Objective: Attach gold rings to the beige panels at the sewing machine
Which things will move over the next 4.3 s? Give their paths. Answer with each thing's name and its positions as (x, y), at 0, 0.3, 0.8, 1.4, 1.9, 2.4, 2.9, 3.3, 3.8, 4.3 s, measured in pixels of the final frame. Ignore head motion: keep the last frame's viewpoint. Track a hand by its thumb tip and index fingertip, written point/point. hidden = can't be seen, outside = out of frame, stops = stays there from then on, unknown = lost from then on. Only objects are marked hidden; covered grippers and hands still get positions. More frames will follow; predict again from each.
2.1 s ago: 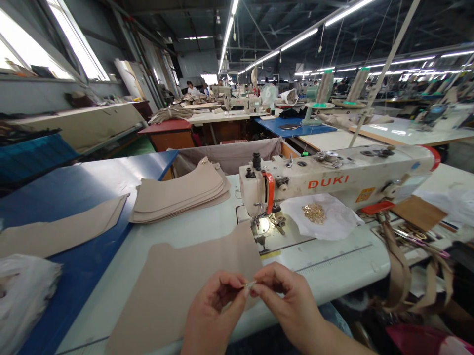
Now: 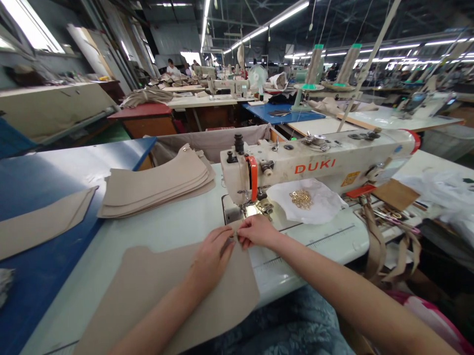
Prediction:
beige fabric panel: (167, 294) (173, 291) (180, 283) (183, 276) (185, 273) (187, 270) (188, 270) (185, 272) (188, 260) (201, 236)
left hand: (231, 241)/(237, 234) (237, 233)/(240, 239) (236, 233)/(241, 238) (238, 233)/(241, 238) (240, 232)/(243, 238) (242, 231)/(244, 236) (242, 231)/(244, 235) (241, 234)/(245, 235) (242, 230)/(246, 230) (244, 217)/(248, 217)
right hand: (239, 236)/(237, 240) (240, 234)/(236, 241) (259, 254)/(256, 257) (246, 260)/(245, 259) (246, 260)/(245, 259) (246, 259)/(245, 258) (246, 259)/(246, 259) (245, 248)/(244, 248) (246, 241)/(245, 241) (248, 226)/(250, 228)

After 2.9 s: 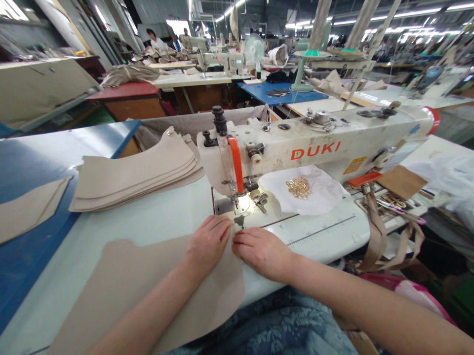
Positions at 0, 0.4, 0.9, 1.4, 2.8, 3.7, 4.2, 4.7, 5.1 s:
beige fabric panel: (150, 286) (147, 288) (154, 278) (166, 254) (165, 257) (165, 258) (134, 304) (128, 208) (125, 163)
left hand: (231, 225)/(234, 228) (231, 228)/(235, 228) (231, 223)/(237, 223) (234, 208)/(240, 209) (232, 215)/(237, 208) (232, 210)/(236, 205) (212, 248)/(221, 232) unknown
right hand: (236, 254)/(236, 254) (234, 243)/(234, 242) (236, 235)/(236, 234) (239, 218)/(241, 220) (238, 225)/(238, 226) (239, 222)/(238, 223) (224, 259)/(223, 258) (229, 251)/(219, 247) (235, 245)/(222, 246)

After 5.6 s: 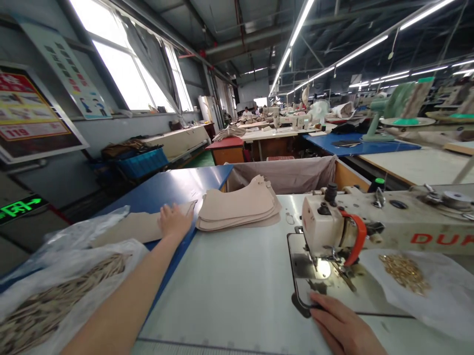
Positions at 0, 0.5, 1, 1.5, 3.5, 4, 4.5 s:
beige fabric panel: (141, 227) (150, 242) (168, 273) (247, 316) (269, 280) (247, 293) (247, 293)
right hand: (322, 323)/(309, 314) (322, 324)/(309, 316) (319, 325)/(308, 314) (316, 332)/(301, 309) (340, 329)/(324, 312) (371, 255)/(372, 245) (376, 253)/(374, 250)

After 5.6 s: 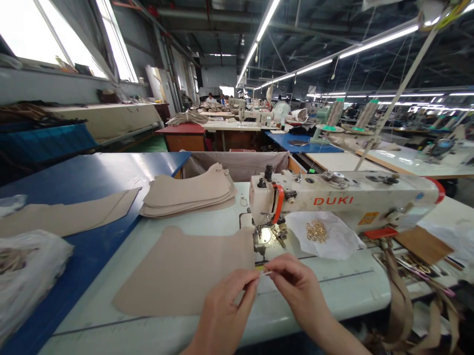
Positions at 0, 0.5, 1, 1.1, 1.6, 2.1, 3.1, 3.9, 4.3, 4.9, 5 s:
gold ring: (265, 271) (265, 271) (256, 286) (261, 279) (258, 290) (255, 296) (256, 294) (254, 297) (252, 288) (244, 252) (244, 252)
small beige fabric strip: (260, 275) (259, 275) (255, 284) (255, 282) (249, 288) (251, 301) (255, 297) (258, 295) (258, 289) (249, 250) (249, 251)
left hand: (254, 282)/(261, 282) (251, 283)/(257, 281) (256, 285)/(257, 287) (255, 284)/(254, 286) (249, 275)/(252, 284) (257, 301)/(253, 299) (255, 298)/(250, 292) (254, 299)/(248, 296) (244, 277)/(240, 268) (245, 270)/(245, 244) (243, 270)/(245, 245)
right hand: (269, 273)/(265, 271) (270, 275)/(264, 268) (263, 289)/(250, 279) (265, 283)/(255, 276) (256, 287)/(261, 286) (254, 295)/(259, 297) (259, 298)/(261, 304) (262, 300)/(263, 305) (262, 290)/(264, 292) (252, 255)/(253, 256) (251, 256)/(251, 257)

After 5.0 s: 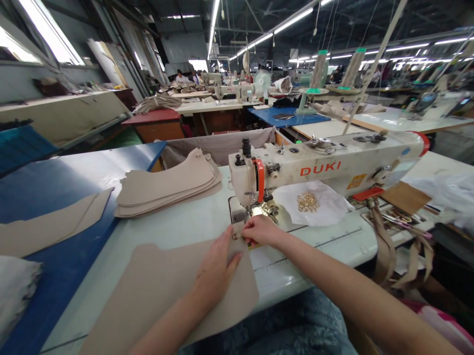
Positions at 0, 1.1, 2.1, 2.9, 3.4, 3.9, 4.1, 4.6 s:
beige fabric panel: (170, 291) (173, 290) (172, 286) (174, 283) (176, 283) (178, 277) (187, 265) (194, 253)
left hand: (237, 252)/(235, 229) (238, 235)/(242, 240) (239, 235)/(243, 240) (242, 232)/(245, 237) (241, 236)/(245, 236) (243, 233)/(249, 232) (248, 225)/(253, 222) (249, 217)/(253, 217)
right hand: (243, 237)/(243, 239) (260, 274)/(252, 268) (246, 267)/(248, 265) (246, 268)/(243, 267) (245, 246)/(243, 244) (248, 244)/(247, 242) (252, 235)/(253, 235) (255, 225)/(254, 227)

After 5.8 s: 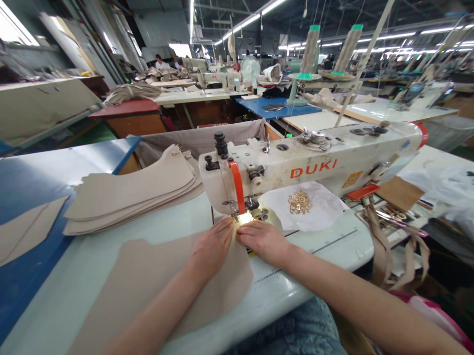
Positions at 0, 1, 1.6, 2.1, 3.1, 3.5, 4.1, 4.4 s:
beige fabric panel: (163, 286) (165, 283) (134, 336) (68, 292) (130, 192) stops
beige fabric panel: (21, 231) (21, 231) (21, 231) (21, 231) outside outside (118, 333) (133, 330)
left hand: (232, 234)/(239, 226) (234, 230)/(237, 223) (216, 267)/(226, 252) outside/(28, 307) (3, 232)/outside unknown
right hand: (239, 243)/(240, 243) (239, 239)/(239, 241) (229, 280)/(229, 279) (235, 274)/(221, 268) (239, 272)/(229, 271) (237, 272)/(229, 270) (232, 281)/(219, 264) (219, 298)/(208, 288)

